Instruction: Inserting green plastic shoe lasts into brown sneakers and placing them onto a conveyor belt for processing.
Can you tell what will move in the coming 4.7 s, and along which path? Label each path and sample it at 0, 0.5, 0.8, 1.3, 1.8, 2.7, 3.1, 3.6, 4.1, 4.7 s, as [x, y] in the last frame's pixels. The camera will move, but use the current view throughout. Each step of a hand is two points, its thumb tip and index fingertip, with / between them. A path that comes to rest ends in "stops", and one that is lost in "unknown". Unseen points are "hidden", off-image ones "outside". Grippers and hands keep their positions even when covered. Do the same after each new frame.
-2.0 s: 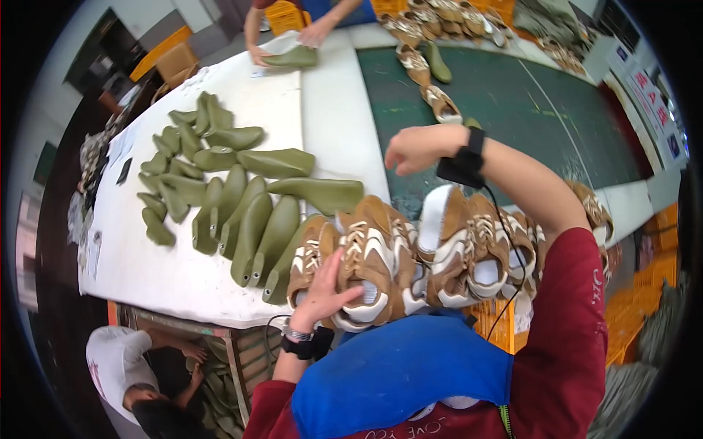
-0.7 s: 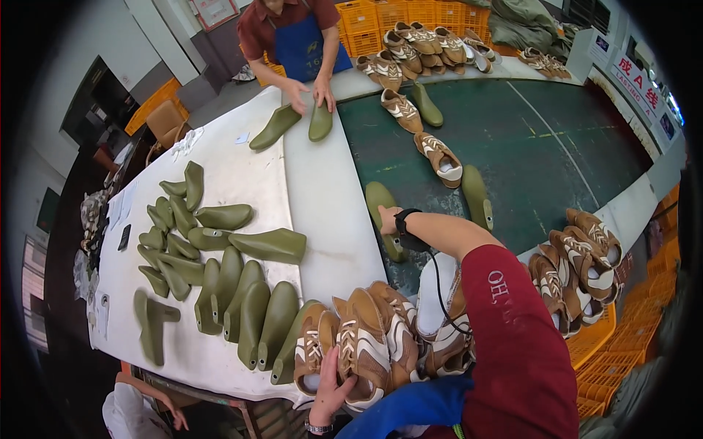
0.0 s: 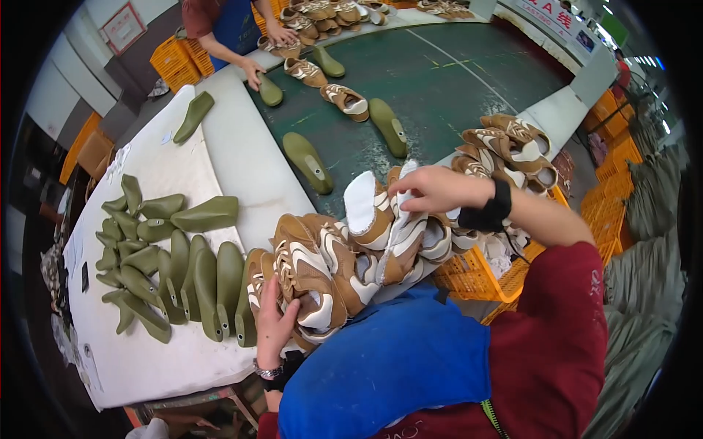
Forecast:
brown and white sneaker: [368, 211] [363, 207] [356, 205] [285, 148] [266, 184] [279, 130] [291, 125] stops
brown and white sneaker: [403, 233] [387, 230] [387, 233] [372, 242] [372, 242] [373, 242] [373, 242] [373, 242] [370, 235] [381, 227]
left hand: [295, 303]/[275, 278] [361, 219]/[360, 174] [370, 229]/[350, 195] [269, 161]/[283, 162] [264, 235]/[272, 207] [321, 309]/[297, 271] [320, 307]/[294, 272] [301, 289]/[280, 255] [357, 330]/[338, 298] [307, 292]/[282, 264]
right hand: [405, 208]/[392, 190] [394, 276]/[405, 232] [387, 288]/[386, 242] [389, 296]/[373, 284] [313, 276]/[293, 250] [290, 149]/[287, 141] [310, 170]/[300, 163] [394, 211]/[382, 201] [385, 272]/[379, 239] [400, 250]/[388, 223]

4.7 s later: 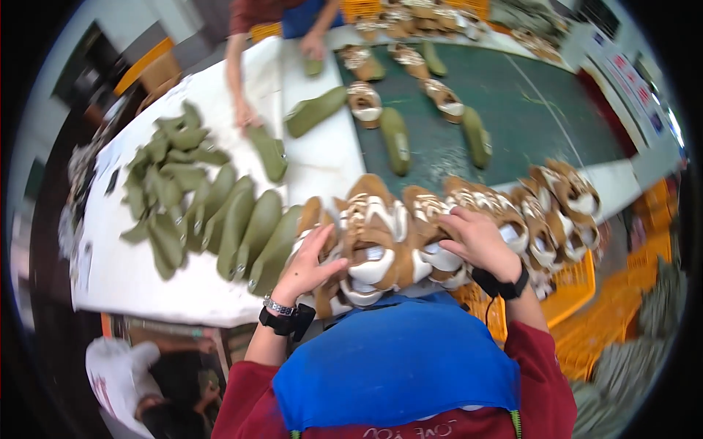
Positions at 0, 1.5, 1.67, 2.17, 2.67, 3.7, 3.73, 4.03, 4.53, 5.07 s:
green plastic shoe last: [315, 111] [315, 111] [328, 107] [313, 116] [309, 147] stops
brown and white sneaker: [369, 233] [369, 227] [377, 216] [370, 211] [370, 214] [367, 221] [367, 220] [363, 221] [375, 215] [370, 216]
left hand: [340, 260]/[326, 225] [297, 154]/[292, 150] [307, 127]/[306, 108] [307, 130]/[307, 114] [274, 216]/[274, 187] [275, 295]/[274, 289] [270, 291]/[268, 285] [260, 269]/[249, 267] [295, 294]/[285, 271] [307, 287]/[283, 259]
right hand: [445, 252]/[443, 222] [375, 277]/[379, 249] [377, 275]/[384, 247] [367, 275]/[378, 246] [383, 272]/[392, 246] [386, 267]/[395, 241] [387, 267]/[395, 241] [386, 269]/[393, 242] [364, 271]/[373, 241] [383, 271]/[392, 244]

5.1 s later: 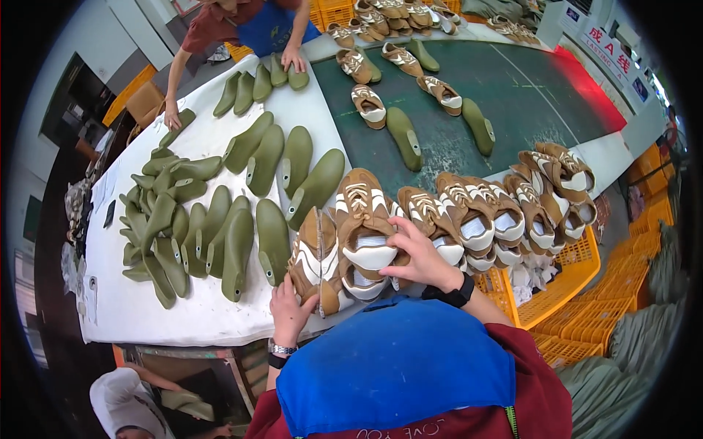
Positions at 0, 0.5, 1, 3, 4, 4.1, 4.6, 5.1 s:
green plastic shoe last: [295, 159] [295, 159] [295, 159] [295, 159] [361, 127] [363, 126] [379, 125] [371, 147]
brown and white sneaker: [364, 222] [380, 220] [383, 231] [324, 252] stops
left hand: [312, 299]/[285, 274] [319, 256]/[290, 228] [307, 254]/[310, 260] [245, 313]/[236, 315] [251, 305]/[242, 307] [253, 302]/[243, 303] [258, 304]/[247, 305] [248, 317]/[239, 320]
right hand: [384, 274]/[389, 247] [445, 237]/[414, 219] [466, 217]/[435, 218] [331, 17]/[323, 13] [352, 152]/[353, 152] [357, 153]/[359, 153] [379, 144]/[382, 135] [387, 163]/[384, 148]

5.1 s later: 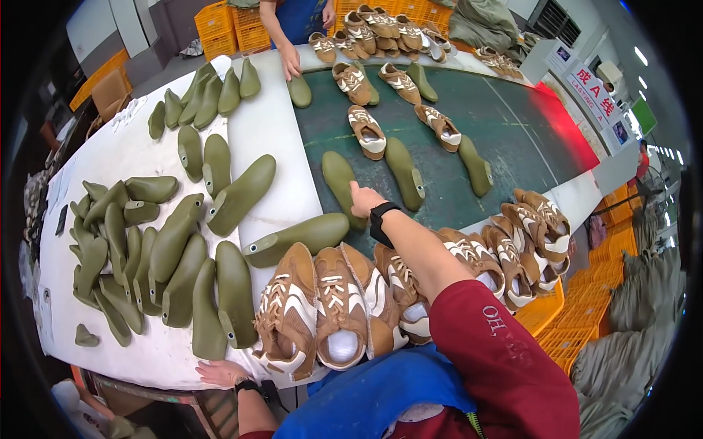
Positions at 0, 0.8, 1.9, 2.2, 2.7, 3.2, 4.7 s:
green plastic shoe last: [343, 187] [358, 204] [358, 204] [358, 204] [358, 204] [360, 192] [358, 184]
brown and white sneaker: [288, 311] [288, 299] [401, 147] [378, 154] [313, 178] [274, 193] [274, 193]
green plastic shoe last: [299, 239] [299, 239] [299, 239] [299, 239] [299, 239] [299, 239] [278, 249]
left hand: [207, 362]/[198, 363] [211, 359]/[199, 360] [257, 351]/[240, 365] [262, 355]/[243, 366] [262, 356]/[242, 367] [263, 360]/[244, 369] [272, 364]/[249, 368]
right hand: [359, 205]/[356, 187] [308, 355]/[289, 342] [436, 189]/[433, 167] [405, 178]/[402, 154] [328, 198]/[322, 174] [365, 210]/[371, 191] [285, 234]/[268, 239]

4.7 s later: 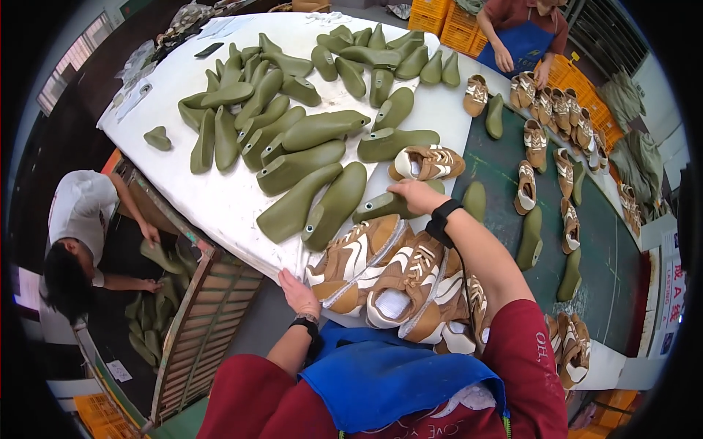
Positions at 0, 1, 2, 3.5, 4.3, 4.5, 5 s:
brown and white sneaker: [428, 164] [453, 167] [490, 261] [517, 317] [477, 157] stops
left hand: [301, 283]/[281, 270] [313, 270]/[284, 266] [304, 275]/[282, 263] [361, 289]/[369, 258] [360, 298]/[367, 270] [359, 303]/[366, 273] [357, 292]/[363, 266]
right hand: [408, 198]/[392, 191] [461, 169]/[464, 164] [552, 300]/[530, 291] [541, 331]/[536, 315] [476, 179]/[478, 168] [480, 194]/[476, 182] [470, 324]/[468, 303]

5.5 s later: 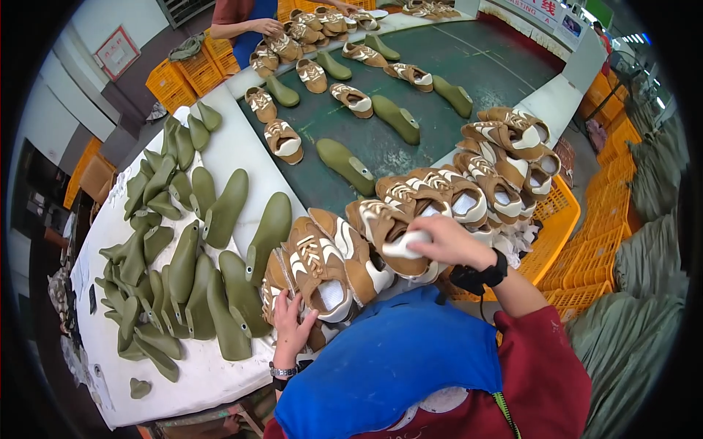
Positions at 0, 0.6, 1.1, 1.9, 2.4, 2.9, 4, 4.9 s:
brown and white sneaker: [389, 236] [361, 242] [331, 280] [334, 278] [308, 278] [315, 272] [319, 270] [330, 231]
left hand: [316, 313]/[300, 296] [278, 281]/[250, 253] [248, 292]/[256, 286] [253, 294]/[246, 264] [263, 294]/[269, 279] [279, 294]/[296, 287] [283, 290]/[300, 289] [260, 305]/[250, 292]
right hand: [416, 244]/[414, 234] [414, 237]/[394, 229] [383, 247]/[365, 247] [406, 300]/[389, 271] [377, 298]/[363, 282] [374, 298]/[357, 271] [369, 297]/[350, 272] [382, 264]/[371, 235]

